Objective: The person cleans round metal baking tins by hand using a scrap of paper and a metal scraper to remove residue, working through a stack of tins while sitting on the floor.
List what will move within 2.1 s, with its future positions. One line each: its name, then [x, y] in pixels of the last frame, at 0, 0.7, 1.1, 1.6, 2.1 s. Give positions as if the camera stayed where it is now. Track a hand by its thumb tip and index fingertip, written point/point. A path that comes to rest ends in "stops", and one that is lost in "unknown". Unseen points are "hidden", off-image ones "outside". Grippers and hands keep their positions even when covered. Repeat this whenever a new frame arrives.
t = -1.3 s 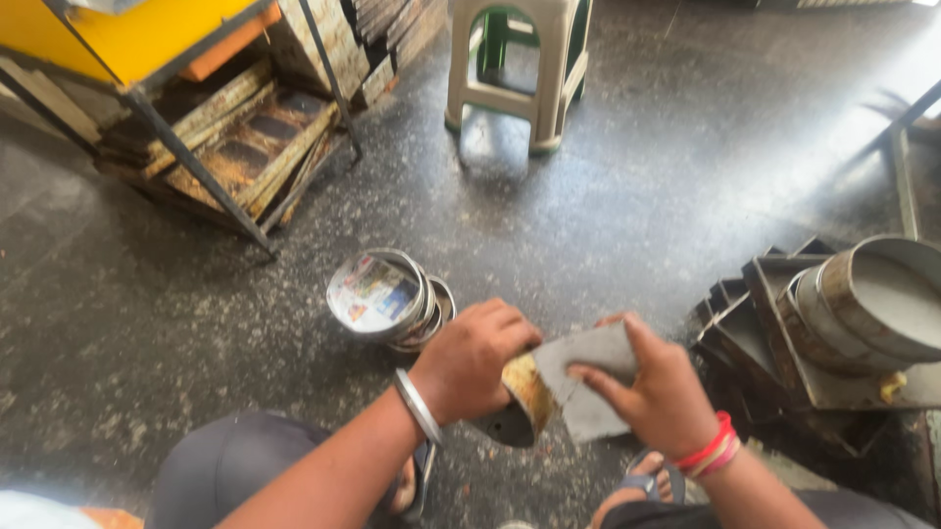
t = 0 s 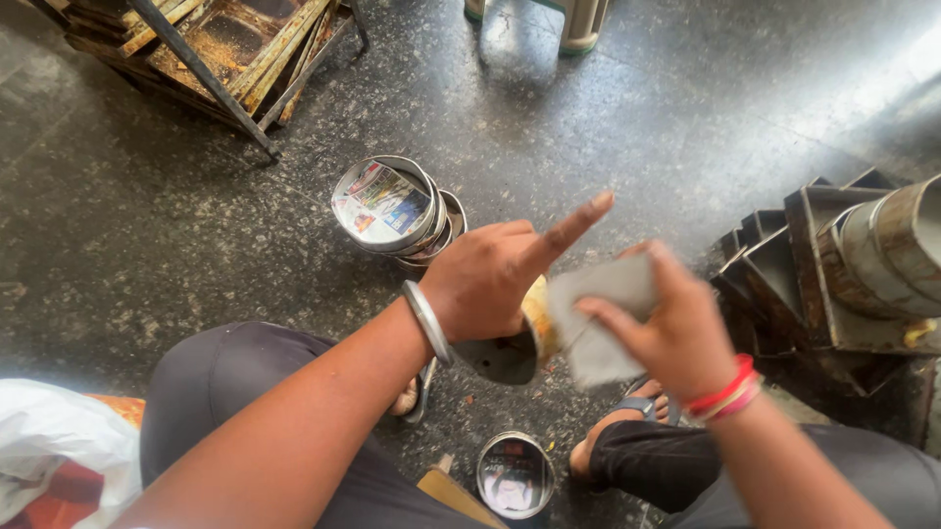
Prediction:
round metal baking tin with residue: [504, 338] [492, 318] [498, 305] [495, 309] [504, 336]
flat gray metal scraper: [603, 317] [587, 317] [584, 324] [583, 327] [582, 335]
left hand: [524, 283]/[593, 194] [535, 278]/[561, 172] [519, 264]/[527, 142] [509, 261]/[518, 141] [530, 290]/[560, 188]

